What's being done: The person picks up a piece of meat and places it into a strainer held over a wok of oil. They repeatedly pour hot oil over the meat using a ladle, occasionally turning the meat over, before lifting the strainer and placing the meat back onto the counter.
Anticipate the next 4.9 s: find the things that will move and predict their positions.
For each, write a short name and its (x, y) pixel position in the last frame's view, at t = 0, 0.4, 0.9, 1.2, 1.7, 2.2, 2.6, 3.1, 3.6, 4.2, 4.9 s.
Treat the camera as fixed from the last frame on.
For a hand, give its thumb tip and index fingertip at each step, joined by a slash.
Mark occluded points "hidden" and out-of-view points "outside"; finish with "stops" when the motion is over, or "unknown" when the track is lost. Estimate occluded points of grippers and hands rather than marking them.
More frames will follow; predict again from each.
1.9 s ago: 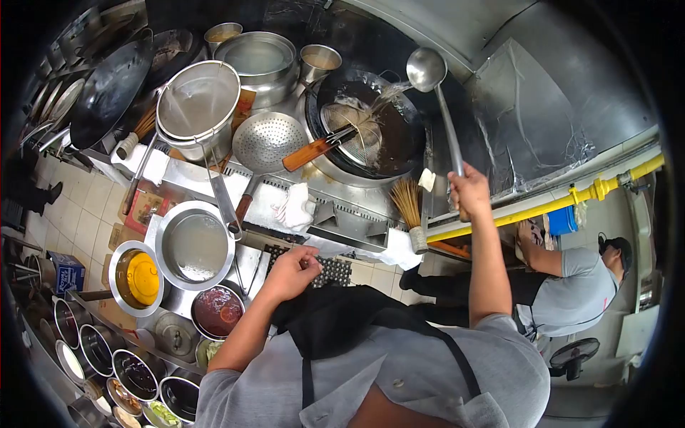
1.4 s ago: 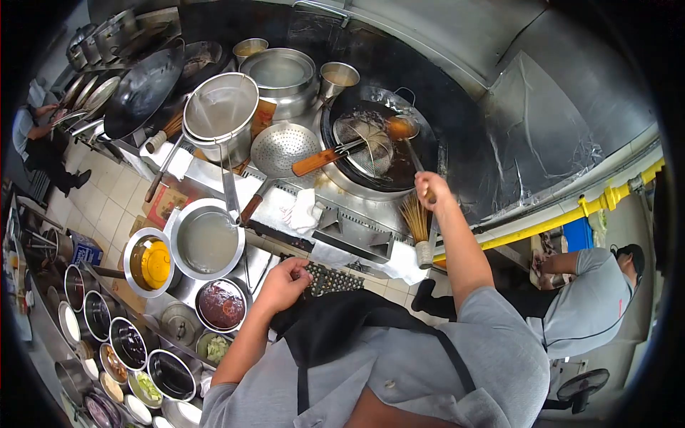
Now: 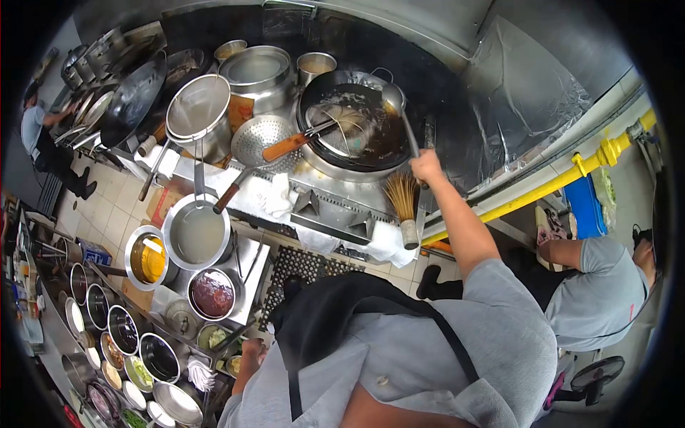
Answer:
long steel ladle: (407, 126) (411, 119) (429, 102) (415, 113) (393, 120) (417, 96) (409, 95) (387, 127) (413, 105) (408, 104) (382, 116)
left hand: (261, 336)/(262, 338) (258, 319)/(258, 324) (256, 314)/(255, 318) (255, 315)/(257, 318) (256, 324)/(255, 327) (258, 313)/(259, 316) (256, 315)/(259, 322) (256, 318)/(256, 326) (259, 316)/(260, 325) (260, 321)/(262, 325) (253, 320)/(258, 323)
right hand: (416, 155)/(418, 156) (429, 135)/(428, 140) (443, 138)/(449, 143) (428, 150)/(430, 145) (409, 132)/(405, 135) (443, 122)/(440, 124) (430, 140)/(431, 140) (399, 144)/(397, 148) (433, 130)/(431, 133) (418, 144)/(420, 147) (405, 128)/(397, 132)

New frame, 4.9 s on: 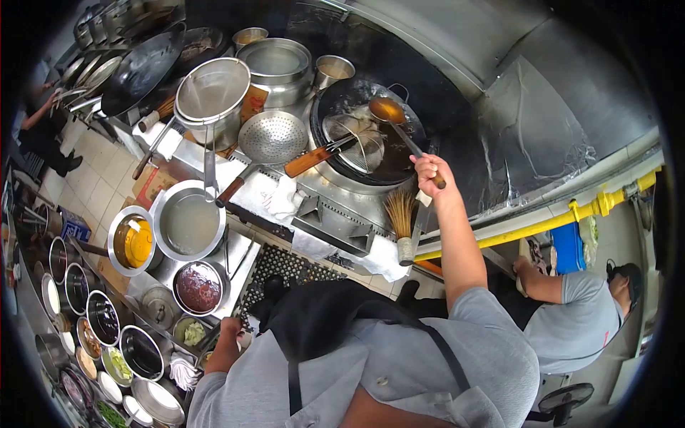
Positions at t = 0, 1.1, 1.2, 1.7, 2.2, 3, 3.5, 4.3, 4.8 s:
long steel ladle: (406, 137) (427, 147) (421, 152) (421, 144) (450, 123) (402, 141) (438, 150) (415, 174) (405, 178)
wire mesh strainer with wooden handle: (342, 144) (342, 144) (342, 144) (342, 144) (342, 144) (342, 144) (351, 140) (356, 126) (363, 144)
left hand: (238, 319)/(243, 323) (242, 310)/(245, 316) (242, 311)/(245, 317) (244, 312)/(245, 317) (265, 272)/(262, 277) (274, 264)/(269, 260) (306, 166)/(303, 153) (346, 155)/(347, 156) (356, 163)/(360, 167)
right hand: (425, 153)/(416, 155) (430, 186)/(431, 184) (422, 189)/(424, 188) (438, 170)/(434, 171) (458, 170)/(459, 171) (418, 158)/(414, 160) (440, 184)/(443, 188) (411, 208)/(411, 212) (406, 215)/(407, 217)

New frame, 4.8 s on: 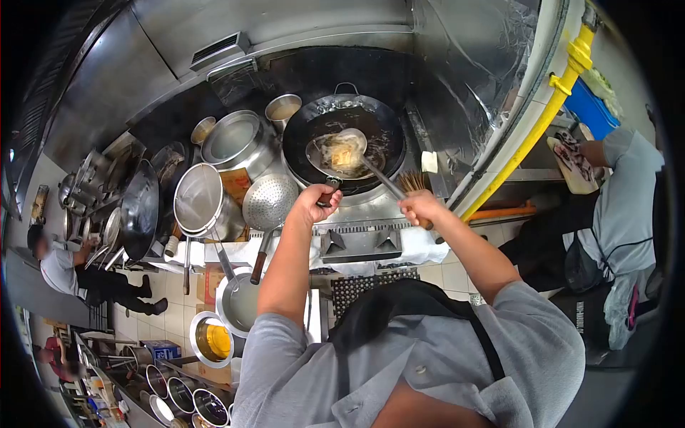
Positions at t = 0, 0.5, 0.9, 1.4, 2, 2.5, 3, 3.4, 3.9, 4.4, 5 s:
long steel ladle: (379, 173) (393, 146) (385, 152) (386, 142) (397, 135) (387, 150) (370, 130) (354, 128) (351, 129) (352, 128) (353, 121)
wire mesh strainer with wooden handle: (334, 164) (298, 147) (292, 143) (333, 153) (310, 154) stops
square piece of fried meat: (342, 156) (298, 132) (307, 134) (345, 144) (312, 144) (311, 146) (308, 143) stops
left hand: (331, 189)/(336, 190) (297, 200)/(298, 202) (299, 190)/(301, 191) (336, 184)/(339, 185) (312, 192)/(313, 194) (316, 199)/(317, 200) (314, 205)/(315, 206) stops
right hand: (401, 204)/(403, 206) (408, 182)/(412, 181) (407, 164)/(403, 169) (400, 159)/(409, 162) (408, 169)/(411, 170) (411, 167)/(409, 170) (398, 149)/(396, 151) (380, 146)/(386, 148) (376, 152)/(382, 155) (379, 162)/(382, 162) (385, 168)/(383, 164)

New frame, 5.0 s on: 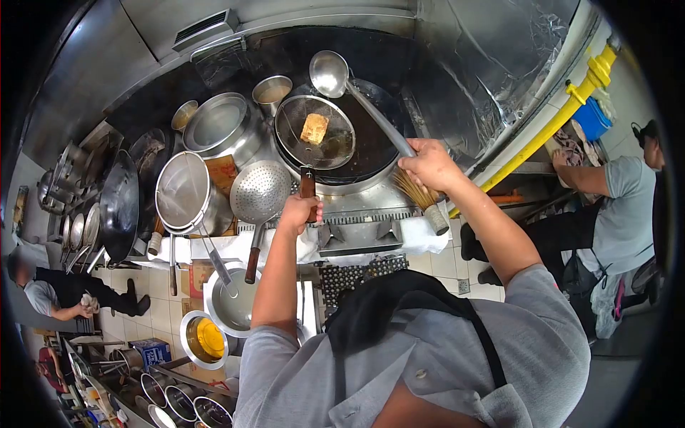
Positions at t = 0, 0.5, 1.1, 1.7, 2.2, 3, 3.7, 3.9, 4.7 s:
long steel ladle: (369, 108) (393, 124) (390, 139) (379, 115) (376, 112) (375, 120) (422, 128) (416, 138) (411, 122)
wire mesh strainer with wooden handle: (314, 143) (304, 145) (314, 148) (315, 149) (316, 148) (322, 146) (334, 139) (324, 144) (342, 147)
square piece of fried meat: (315, 128) (303, 131) (314, 140) (314, 143) (317, 141) (330, 134) (346, 134) (337, 139) (349, 139)
left hand: (319, 199)/(318, 199) (313, 199)/(314, 199) (321, 192)/(323, 194) (321, 186)/(324, 185) (318, 180)/(324, 182) (263, 218)/(254, 214) (314, 169)/(318, 172) (310, 177)/(314, 182) (329, 179)/(329, 188)
right hand: (403, 163)/(400, 158) (411, 167)/(414, 164) (420, 158)/(418, 162) (408, 141)/(418, 145) (405, 145)/(411, 148) (407, 165)/(409, 165) (438, 168)/(438, 168) (430, 172)/(432, 172) (429, 139)/(436, 142)

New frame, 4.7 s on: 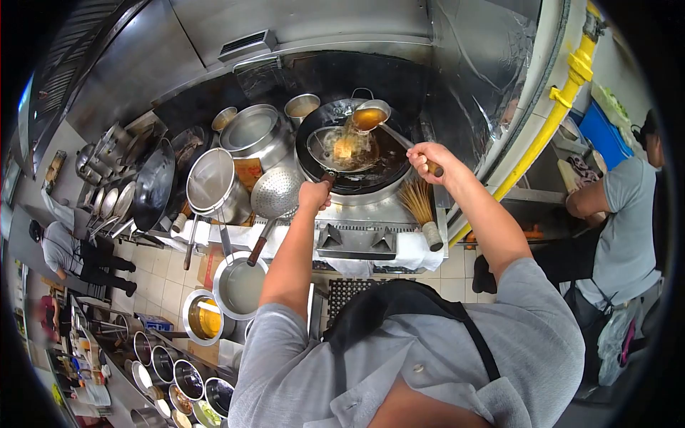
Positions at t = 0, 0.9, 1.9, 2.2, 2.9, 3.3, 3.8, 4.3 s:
long steel ladle: (394, 134) (390, 123) (378, 128) (371, 131) (369, 136) (365, 143) (383, 138) (367, 153)
wire mesh strainer with wooden handle: (339, 155) (341, 153) (314, 150) (299, 144) (306, 140) (307, 136) (285, 138) (278, 143)
square piece of fried meat: (344, 148) (346, 146) (316, 141) (301, 129) (309, 124) (310, 121) (284, 128) (287, 131)
left hand: (327, 182)/(327, 190) (305, 228)/(295, 226) (323, 188)/(324, 189) (309, 207)/(307, 206) (311, 214)/(309, 213) (315, 210)/(312, 209) (311, 199)/(308, 199) (310, 187)/(310, 188)
right hand: (411, 150)/(417, 152) (405, 143)/(412, 144) (399, 177)/(399, 175) (392, 186)/(390, 178) (390, 196)/(392, 181) (396, 203)/(399, 185) (396, 182)/(400, 179) (392, 174)/(390, 177)

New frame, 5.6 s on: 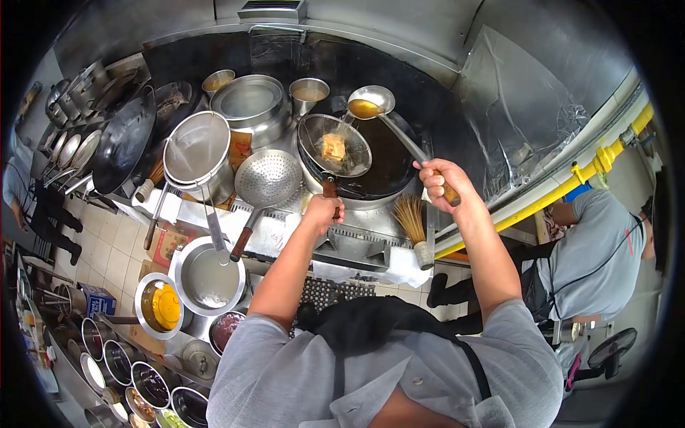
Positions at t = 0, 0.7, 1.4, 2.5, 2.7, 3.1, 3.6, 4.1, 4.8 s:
long steel ladle: (399, 135) (391, 153) (403, 180) (429, 152) (432, 154) (434, 156) (444, 145) (437, 150) (450, 140)
wire mesh strainer with wooden handle: (333, 153) (337, 157) (322, 125) (359, 151) (362, 159) stops
square piece of fried meat: (333, 147) (336, 151) (321, 116) (388, 151) (388, 150) (356, 142) (358, 155) (363, 158) (367, 154)
left hand: (342, 202)/(341, 203) (345, 203)/(345, 205) (330, 180)/(331, 185) (367, 190)/(368, 191) (371, 192)/(371, 193) (371, 196)/(372, 199) (367, 204)/(368, 205) (354, 185)/(355, 187) (340, 181)/(337, 194)
right hand: (427, 162)/(424, 165) (413, 191)/(416, 195) (418, 196)/(419, 200) (454, 167)/(446, 171) (455, 169)/(447, 172) (457, 180)/(453, 181) (463, 176)/(465, 179) (448, 187)/(447, 184) (467, 159)/(466, 161)

